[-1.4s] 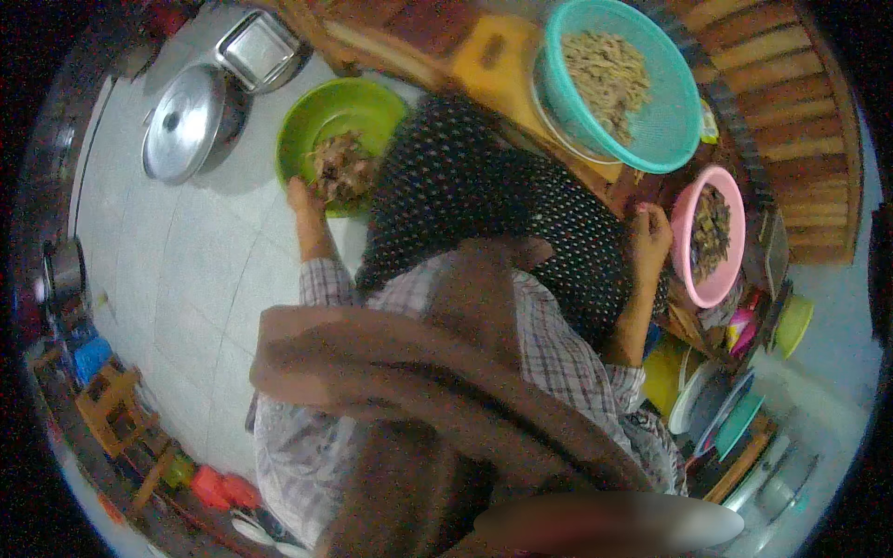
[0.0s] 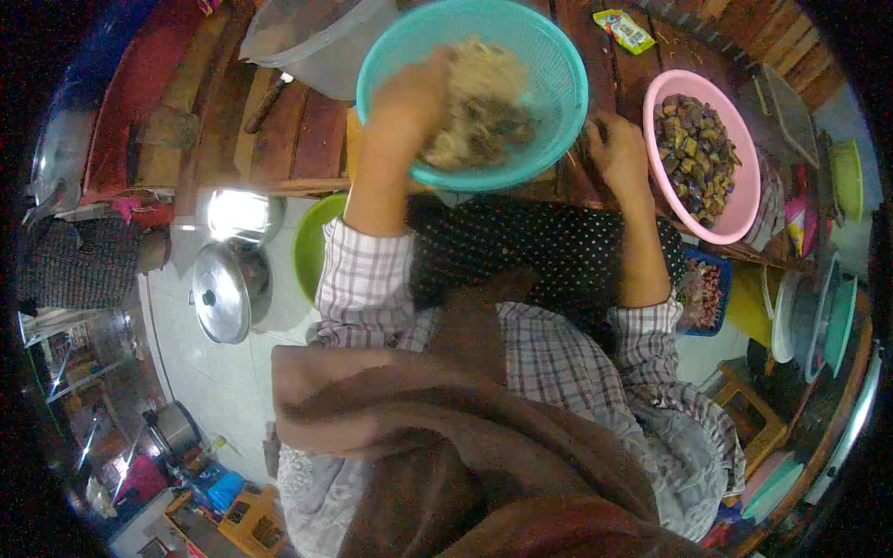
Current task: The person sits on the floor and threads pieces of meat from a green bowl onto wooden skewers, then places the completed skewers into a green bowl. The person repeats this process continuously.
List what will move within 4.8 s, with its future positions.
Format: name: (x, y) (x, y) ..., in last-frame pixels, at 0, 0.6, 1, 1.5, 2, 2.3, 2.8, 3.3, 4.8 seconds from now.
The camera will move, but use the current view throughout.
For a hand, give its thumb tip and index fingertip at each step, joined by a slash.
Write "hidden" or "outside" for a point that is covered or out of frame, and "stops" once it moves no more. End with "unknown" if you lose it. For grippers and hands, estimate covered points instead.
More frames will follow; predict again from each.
left hand: (439, 102)/(442, 58) (420, 68)/(424, 33) (466, 92)/(492, 68) (454, 82)/(459, 70) (449, 94)/(461, 69) (470, 78)/(465, 66) (476, 108)/(484, 90) (461, 60)/(461, 51) (446, 14)/(460, 16)
right hand: (590, 123)/(591, 118) (589, 120)/(592, 119) (587, 119)/(589, 115) (586, 119)/(587, 119) (585, 119)/(582, 116) (587, 119)/(588, 119) (583, 119)/(584, 117) (586, 119)/(586, 116) (499, 71)/(522, 40)

